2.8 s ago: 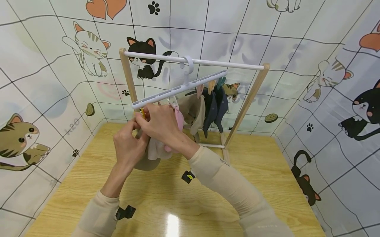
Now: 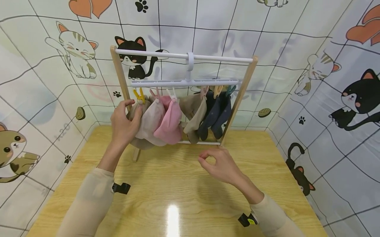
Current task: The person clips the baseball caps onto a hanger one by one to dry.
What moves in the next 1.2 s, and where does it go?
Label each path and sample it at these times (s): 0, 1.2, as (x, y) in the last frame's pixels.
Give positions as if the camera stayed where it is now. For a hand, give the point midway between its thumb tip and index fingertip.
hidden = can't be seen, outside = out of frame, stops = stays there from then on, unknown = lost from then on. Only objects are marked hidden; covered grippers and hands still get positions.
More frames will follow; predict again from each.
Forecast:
left hand: (139, 105) (173, 170)
right hand: (201, 160) (218, 172)

